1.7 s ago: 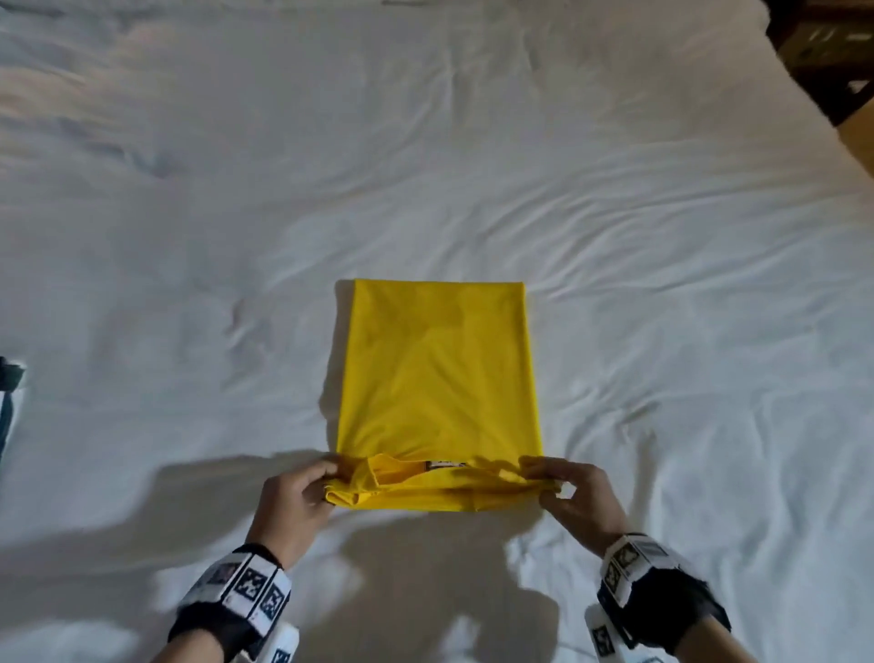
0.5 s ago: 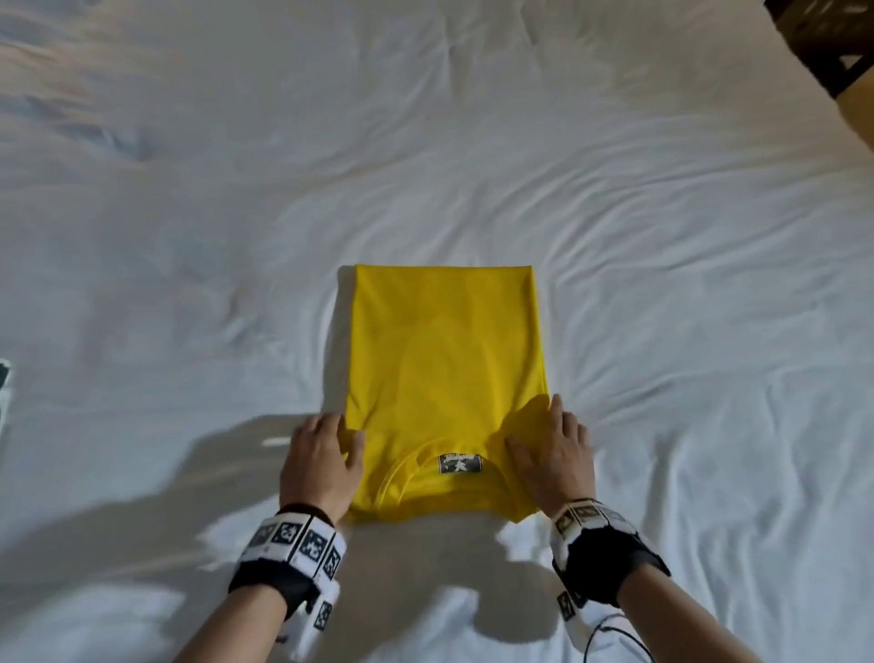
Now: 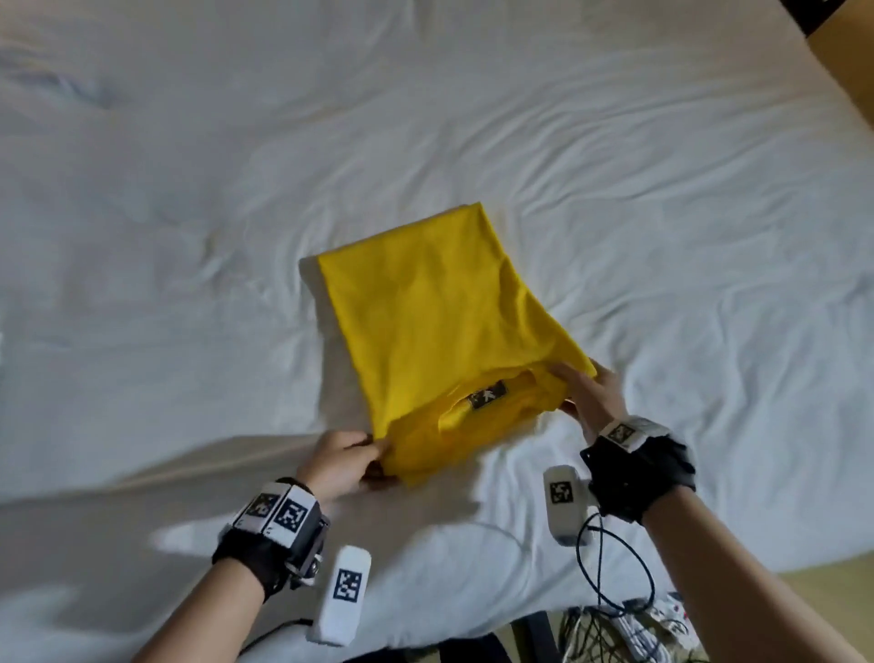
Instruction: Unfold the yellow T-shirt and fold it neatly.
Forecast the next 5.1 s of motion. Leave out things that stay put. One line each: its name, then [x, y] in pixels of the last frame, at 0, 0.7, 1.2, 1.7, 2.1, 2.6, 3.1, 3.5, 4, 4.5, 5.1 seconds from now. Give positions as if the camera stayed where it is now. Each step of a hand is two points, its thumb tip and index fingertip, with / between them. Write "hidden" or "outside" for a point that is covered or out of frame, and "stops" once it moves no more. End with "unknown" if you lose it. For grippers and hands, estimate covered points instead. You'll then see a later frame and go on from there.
yellow T-shirt: [444, 335] [466, 365] [533, 334] [533, 330] [511, 327] [463, 400] [444, 412] [83, 518] outside outside outside
left hand: [382, 439]/[388, 453] [496, 300]/[531, 285] [498, 256]/[495, 243] [475, 256]/[462, 242] [423, 264]/[410, 257] [385, 448]/[374, 461] [363, 426]/[375, 381] outside outside outside outside
right hand: [542, 366]/[548, 370] [457, 387]/[473, 402] [618, 305]/[639, 323] [587, 374]/[581, 388] [485, 367]/[490, 385] [529, 420]/[529, 408] [524, 424]/[513, 378] [202, 508]/[217, 409] outside outside outside

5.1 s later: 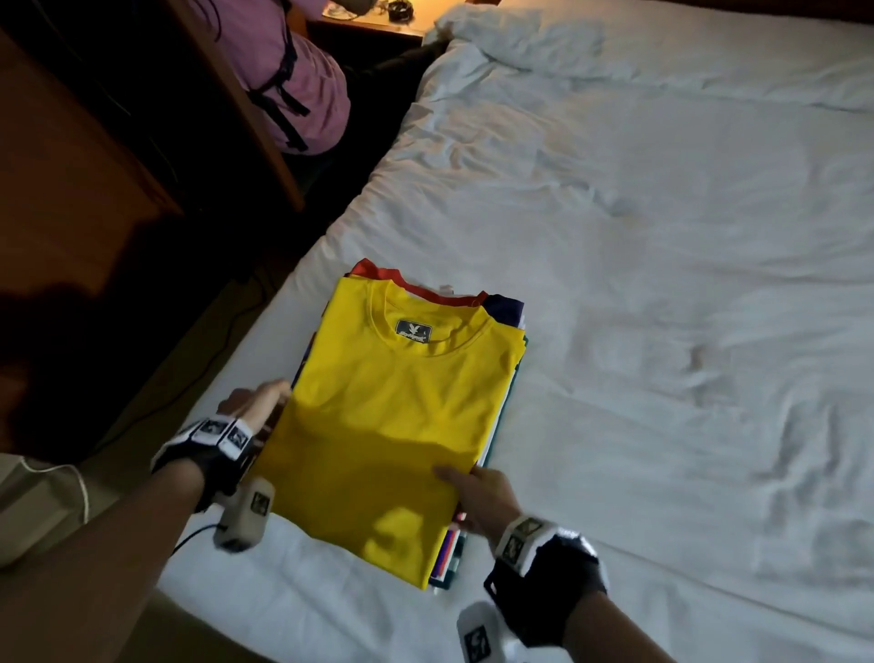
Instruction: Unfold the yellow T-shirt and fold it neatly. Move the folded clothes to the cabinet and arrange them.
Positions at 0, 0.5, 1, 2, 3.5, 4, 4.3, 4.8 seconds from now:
yellow T-shirt: [389, 417] [383, 428] [400, 403] [472, 456] [465, 444] [234, 546] hidden hidden
Malaysian flag jersey: [437, 294] [437, 294] [437, 294] [518, 607] [516, 590] outside hidden hidden
stack of folded shirts: [448, 554] [448, 554] [448, 554] [531, 636] [532, 631] hidden hidden hidden
left hand: [292, 389]/[286, 408] [354, 290]/[335, 297] [324, 327]/[310, 344] [411, 500]/[385, 509] [407, 475]/[394, 435] outside unknown
right hand: [430, 468]/[439, 479] [487, 321]/[494, 330] [463, 388]/[506, 409] [559, 467]/[560, 441] [542, 442]/[508, 400] [430, 415]/[350, 305] unknown

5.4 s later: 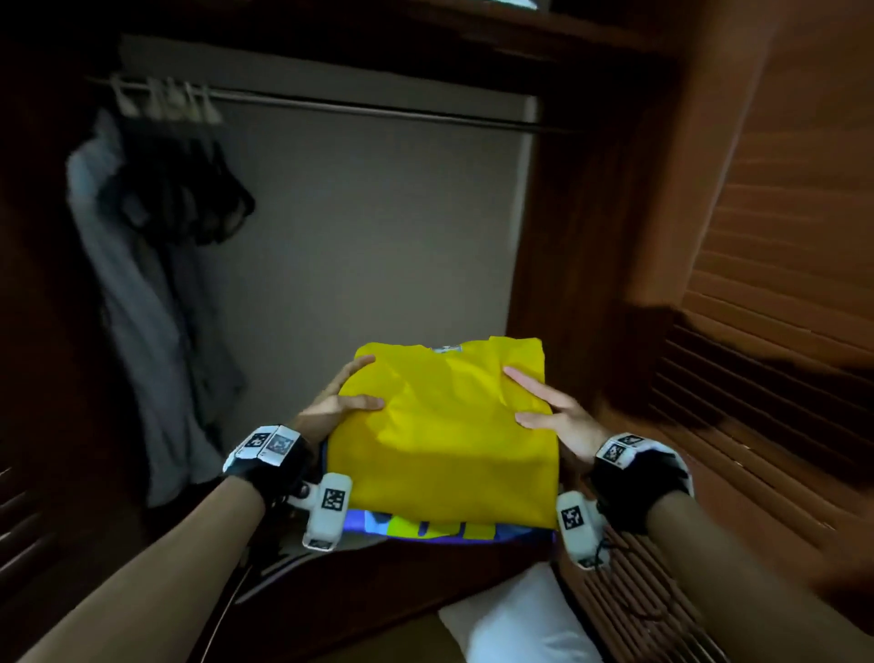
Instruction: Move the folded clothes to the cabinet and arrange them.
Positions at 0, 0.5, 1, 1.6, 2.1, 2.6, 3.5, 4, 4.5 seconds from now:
yellow T-shirt: [444, 431] [392, 366] [400, 381] [389, 461] [385, 462] [382, 464] stops
Malaysian flag jersey: [440, 529] [401, 413] [413, 411] [396, 489] [392, 492] [388, 498] [389, 506] stops
stack of folded shirts: hidden hidden hidden hidden [392, 497] [390, 505] [391, 514] stops
left hand: [388, 405]/[380, 355] [357, 350]/[342, 323] [376, 369]/[359, 354] [371, 455]/[359, 436] [365, 455]/[353, 436] [353, 466]/[346, 472] [355, 464]/[344, 471] [357, 444]/[354, 445] [349, 450]/[332, 451]
right hand: [509, 420]/[507, 370] [434, 352]/[425, 329] [429, 373]/[423, 354] [411, 452]/[406, 434] [408, 450]/[405, 432] [405, 461]/[413, 465] [401, 460]/[408, 461] [396, 442]/[401, 444] [400, 447]/[415, 436]

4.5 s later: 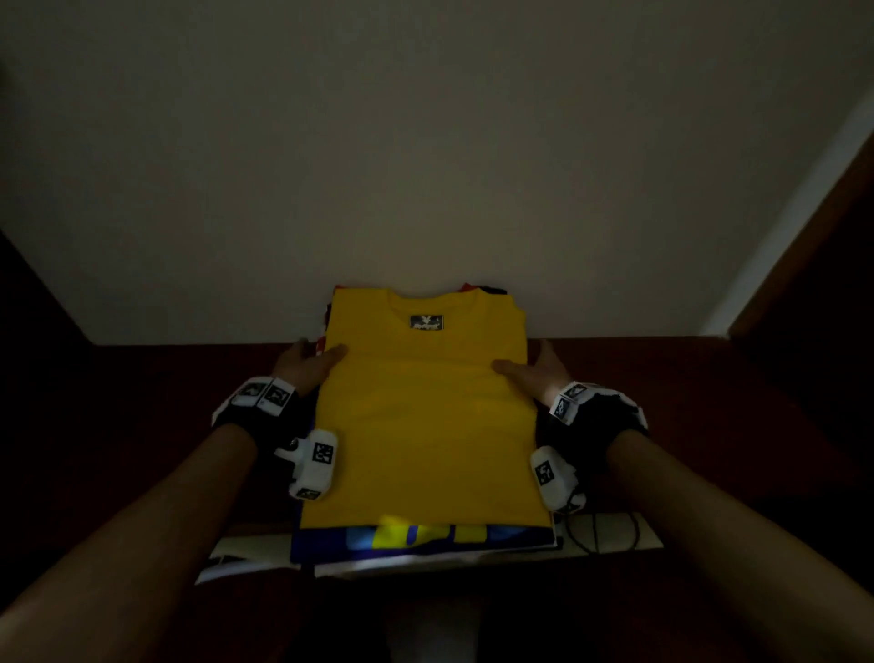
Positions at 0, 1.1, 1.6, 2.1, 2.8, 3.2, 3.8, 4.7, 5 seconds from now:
yellow T-shirt: [425, 407] [426, 403] [429, 398] [431, 408] [430, 427] [433, 431] [634, 458] [706, 442] [707, 433]
Malaysian flag jersey: [426, 537] [357, 406] stops
left hand: [348, 344]/[314, 338] [320, 450]/[319, 461] [331, 486]/[321, 478] [343, 467]/[327, 478] [360, 377]/[344, 378] [367, 389]/[345, 336] [574, 401]/[564, 353] [617, 365]/[604, 347] [613, 358]/[609, 338]
right hand: [491, 360]/[533, 339] [516, 476]/[518, 457] [536, 454]/[537, 468] [550, 462]/[556, 447] [502, 373]/[536, 386] [500, 384]/[508, 359] [695, 411]/[690, 380] [767, 364]/[745, 344] [762, 354]/[752, 329]

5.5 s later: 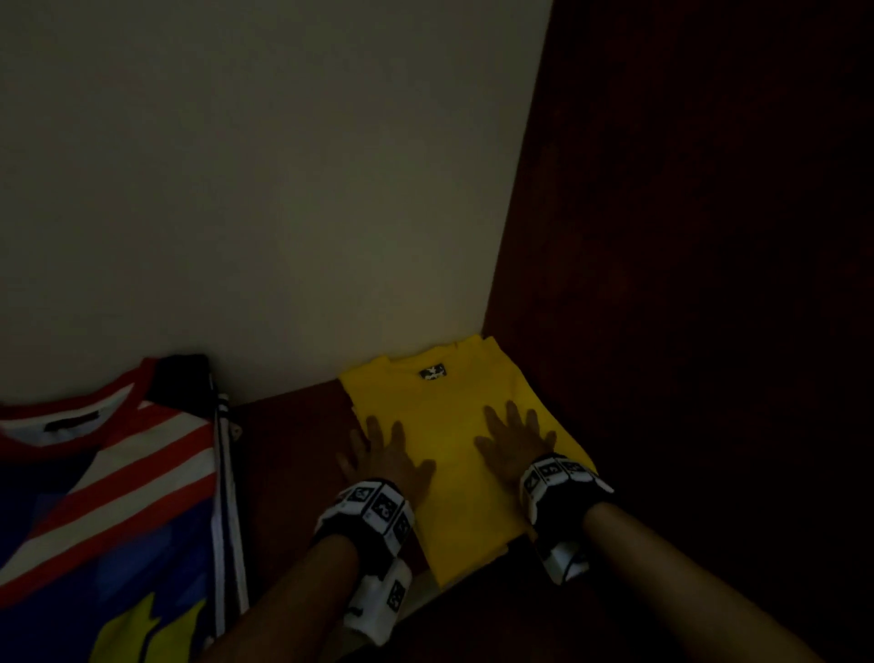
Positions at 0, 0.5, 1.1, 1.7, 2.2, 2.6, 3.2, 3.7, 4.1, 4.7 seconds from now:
yellow T-shirt: [457, 451] [478, 439] stops
Malaysian flag jersey: [102, 526] [102, 526] [182, 479] [174, 487] [185, 510] [191, 528] [175, 536] [365, 490] [483, 434] [471, 455]
left hand: [434, 460]/[396, 420] [241, 476]/[235, 490] outside outside outside outside outside [230, 503]/[208, 415] [421, 421]/[391, 357] [377, 402]/[353, 366]
right hand: [476, 439]/[488, 409] [314, 491]/[308, 488] outside/[235, 656] outside [176, 603]/[196, 587] [131, 516]/[169, 433] [144, 511]/[147, 442] [410, 475]/[403, 393] [538, 362]/[513, 313] [516, 354]/[494, 338]

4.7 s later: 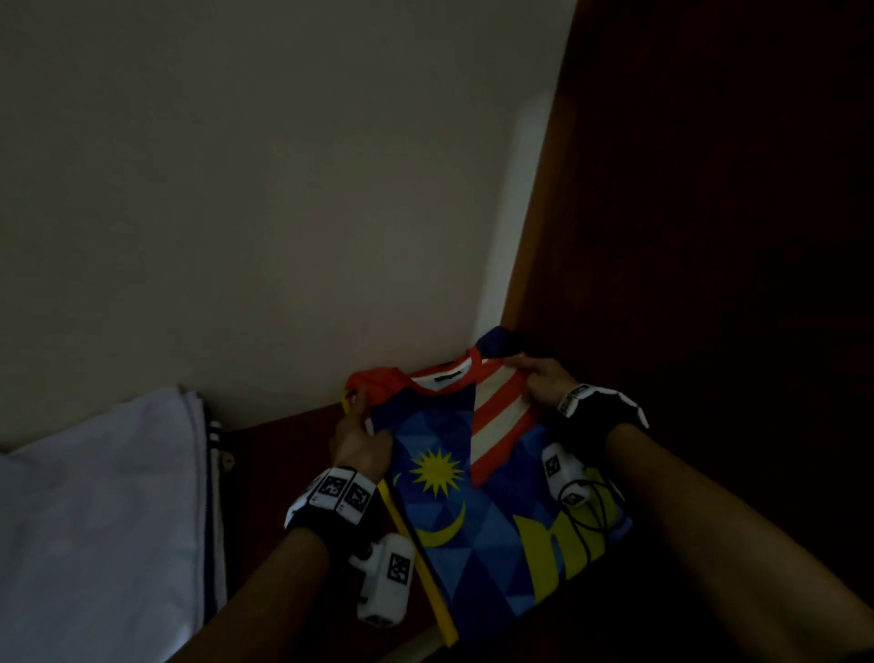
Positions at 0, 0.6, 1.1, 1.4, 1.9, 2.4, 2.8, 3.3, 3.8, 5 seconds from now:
Malaysian flag jersey: [481, 485] [477, 483] [475, 477] [478, 471] [486, 459] stops
white T-shirt with colorful print: [96, 540] [96, 540] [96, 540] [96, 540] [185, 519] [153, 522] [56, 546] [31, 554] [17, 532] [62, 580]
stack of folded shirts: [216, 526] [216, 526] [216, 526] [216, 526] outside outside outside hidden hidden hidden
left hand: [383, 433]/[358, 393] [371, 413]/[348, 377] outside/[499, 538] [463, 560]/[441, 531] outside outside outside outside outside outside
right hand: [531, 382]/[507, 364] [527, 387]/[522, 356] [529, 486]/[546, 451] [504, 482]/[518, 442] [177, 601]/[231, 542] outside/[135, 574] outside outside outside outside

